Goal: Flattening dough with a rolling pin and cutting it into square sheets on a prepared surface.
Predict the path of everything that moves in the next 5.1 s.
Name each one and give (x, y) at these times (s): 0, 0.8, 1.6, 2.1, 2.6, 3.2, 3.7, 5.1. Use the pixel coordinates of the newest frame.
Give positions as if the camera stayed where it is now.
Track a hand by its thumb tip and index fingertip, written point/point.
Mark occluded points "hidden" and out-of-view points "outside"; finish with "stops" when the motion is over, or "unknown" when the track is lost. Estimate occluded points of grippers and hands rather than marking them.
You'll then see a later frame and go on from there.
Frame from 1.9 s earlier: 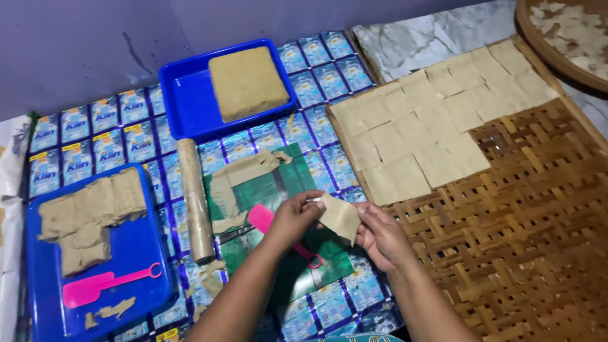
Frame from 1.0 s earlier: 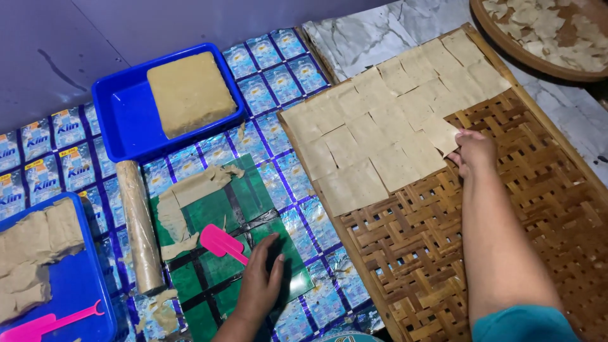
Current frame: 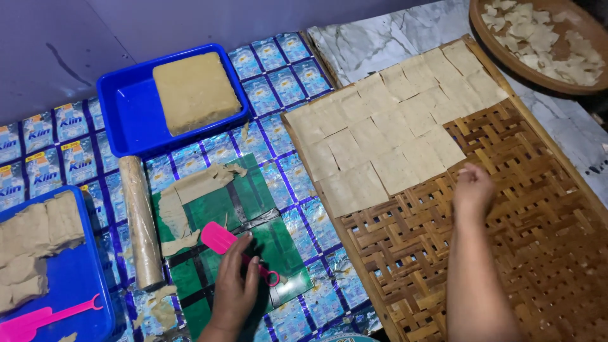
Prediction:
pink plastic spatula: (228, 245) (223, 243) (211, 205) (162, 218) (223, 194) (223, 179) (253, 167) (228, 281)
plastic-wrapped rolling pin: (141, 221) (135, 223) (124, 225) (110, 227) (102, 231) (98, 230) (93, 226) (93, 226)
green glass cutting board: (237, 236) (237, 236) (237, 236) (237, 236) (237, 236) (237, 236) (229, 248) (217, 246)
ragged piece of dough: (193, 187) (193, 187) (198, 184) (197, 184) (191, 186) (189, 187) (182, 187) (200, 197)
left hand: (257, 262)/(250, 239) (163, 277)/(151, 259) (158, 281)/(142, 261) (158, 281)/(139, 259) (159, 285)/(142, 261) (165, 279)/(143, 259) (169, 236)/(169, 215) (188, 208)/(190, 182)
right hand: (466, 175)/(465, 169) (240, 252)/(238, 242) (221, 210)/(217, 202) (180, 232)/(175, 223) (230, 203)/(235, 201) (233, 194)/(235, 180) (264, 169)/(263, 166) (213, 230)/(220, 230)

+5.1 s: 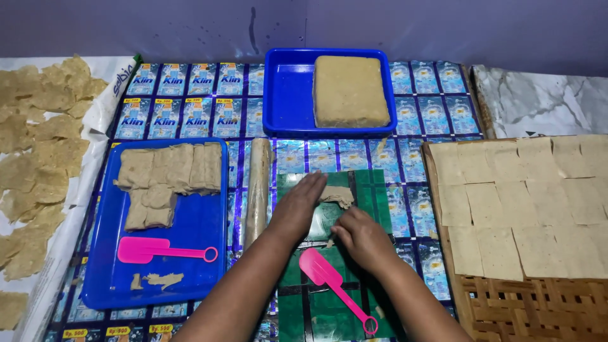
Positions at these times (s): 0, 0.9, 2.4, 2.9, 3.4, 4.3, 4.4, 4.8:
plastic-wrapped rolling pin: (257, 195) (273, 193) (322, 192) (321, 197) (318, 197) (317, 205) (318, 200) (316, 187)
ragged piece of dough: (335, 196) (317, 195) (325, 214) stops
left hand: (317, 200)/(327, 176) (272, 227)/(254, 195) (290, 173)/(284, 181) (289, 172)/(285, 171) (285, 188)/(285, 167) (286, 187)/(282, 165) (285, 178)/(281, 156) (280, 162)/(278, 138)
right hand: (335, 230)/(338, 232) (341, 203)/(339, 186) (349, 171)/(355, 179) (343, 165)/(351, 159) (335, 179)/(334, 154) (335, 179)/(337, 157) (337, 168)/(338, 147) (332, 150)/(339, 126)

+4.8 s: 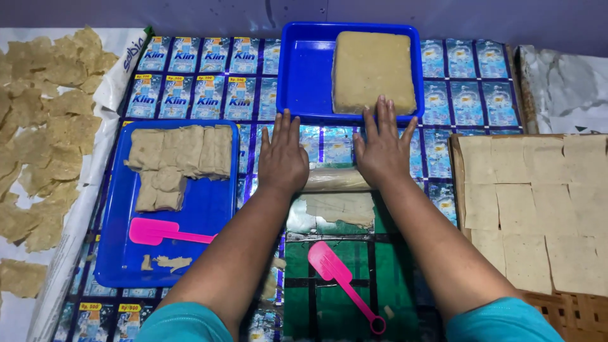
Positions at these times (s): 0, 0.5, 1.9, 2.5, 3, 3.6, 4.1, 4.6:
pink plastic spatula: (344, 282) (344, 282) (344, 282) (344, 282) (344, 282) (344, 282) (343, 265) (399, 185)
plastic-wrapped rolling pin: (334, 180) (332, 200) (328, 184) (329, 220) (328, 192) (327, 168) (322, 197) (261, 182)
left hand: (298, 146)/(297, 120) (304, 194)/(301, 175) (295, 167)/(291, 140) (298, 232)/(294, 206) (302, 180)/(293, 158) (298, 132)/(284, 112) (296, 218)/(288, 193) (274, 233)/(265, 200)
right hand: (356, 136)/(366, 109) (357, 187)/(368, 163) (349, 155)/(360, 129) (352, 223)/(368, 193) (346, 169)/(360, 144) (343, 200)/(346, 202) (365, 279)/(349, 260) (407, 187)/(408, 186)

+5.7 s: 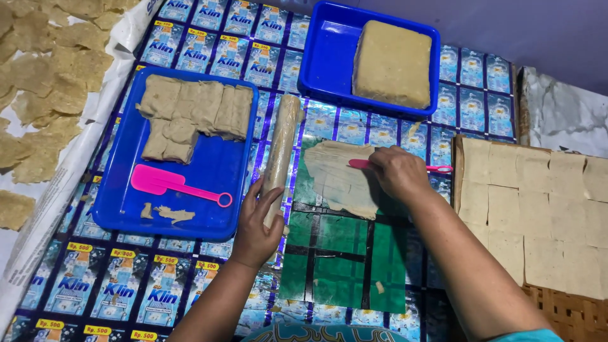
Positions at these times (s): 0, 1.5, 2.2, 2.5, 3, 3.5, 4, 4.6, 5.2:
pink plastic spatula: (369, 165) (391, 204) (364, 201) (342, 199) (412, 189) (394, 208) (345, 197) (344, 196) (364, 200)
plastic-wrapped rolling pin: (279, 155) (280, 165) (279, 164) (279, 163) (279, 165) (280, 169) (283, 167) stops
right hand: (374, 168)/(376, 167) (403, 206)/(405, 209) (372, 206)/(376, 205) (350, 202)/(353, 202) (408, 194)/(415, 187) (400, 217)/(402, 210) (354, 203)/(350, 197) (352, 203)/(351, 197) (370, 213)/(373, 207)

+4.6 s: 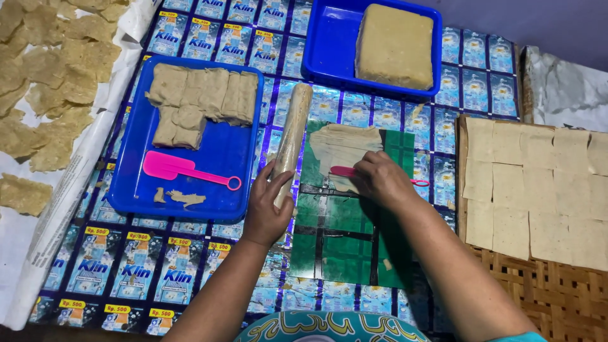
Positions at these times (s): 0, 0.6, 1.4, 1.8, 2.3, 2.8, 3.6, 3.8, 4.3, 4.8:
pink plastic spatula: (350, 173) (369, 177) (383, 207) (377, 213) (350, 204) (381, 194) (377, 168) (344, 190) (334, 182) (338, 154)
small dough offcut: hidden hidden (360, 192) (350, 193) (317, 196) stops
right hand: (358, 181)/(357, 174) (376, 190)/(379, 184) (382, 213)/(386, 215) (373, 218)/(375, 222) (352, 219)/(357, 213) (379, 207)/(385, 206) (373, 175)/(381, 176) (343, 201)/(351, 201) (330, 195)/(338, 192) (335, 164)/(343, 161)

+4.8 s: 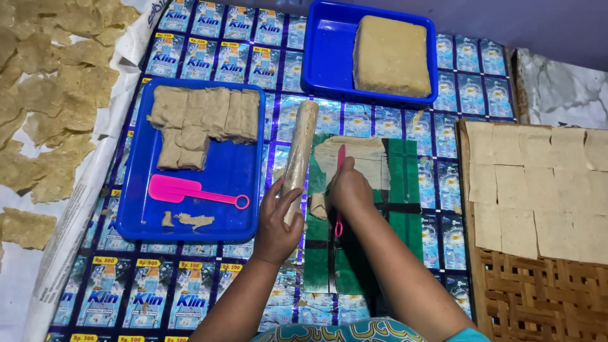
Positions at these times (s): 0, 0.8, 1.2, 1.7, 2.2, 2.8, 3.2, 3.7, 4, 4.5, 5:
pink plastic spatula: (340, 163) (404, 188) (403, 151) (390, 184) (385, 178) (390, 187) (405, 187) (356, 188) (373, 196) (374, 202) (375, 209)
square dough sheet: (366, 168) (366, 168) (366, 168) (366, 168) (366, 168) (366, 168) (366, 168) (354, 178) (339, 173) (397, 215) (540, 277)
left hand: (298, 213)/(304, 190) (299, 216)/(305, 193) (300, 216)/(306, 193) (301, 216)/(306, 195) (298, 219)/(303, 197) (307, 217)/(314, 192) (346, 182)/(353, 168) (329, 154)/(352, 166) (321, 142)/(337, 160) (392, 166)/(378, 188) (455, 222)/(451, 209)
right hand: (338, 173)/(345, 170) (411, 199)/(402, 192) (417, 166)/(406, 160) (389, 202)/(394, 200) (387, 192)/(394, 192) (387, 196)/(390, 198) (399, 196)/(401, 201) (362, 214)/(364, 199) (374, 212)/(385, 209) (431, 207)/(408, 202) (565, 277)/(545, 266)

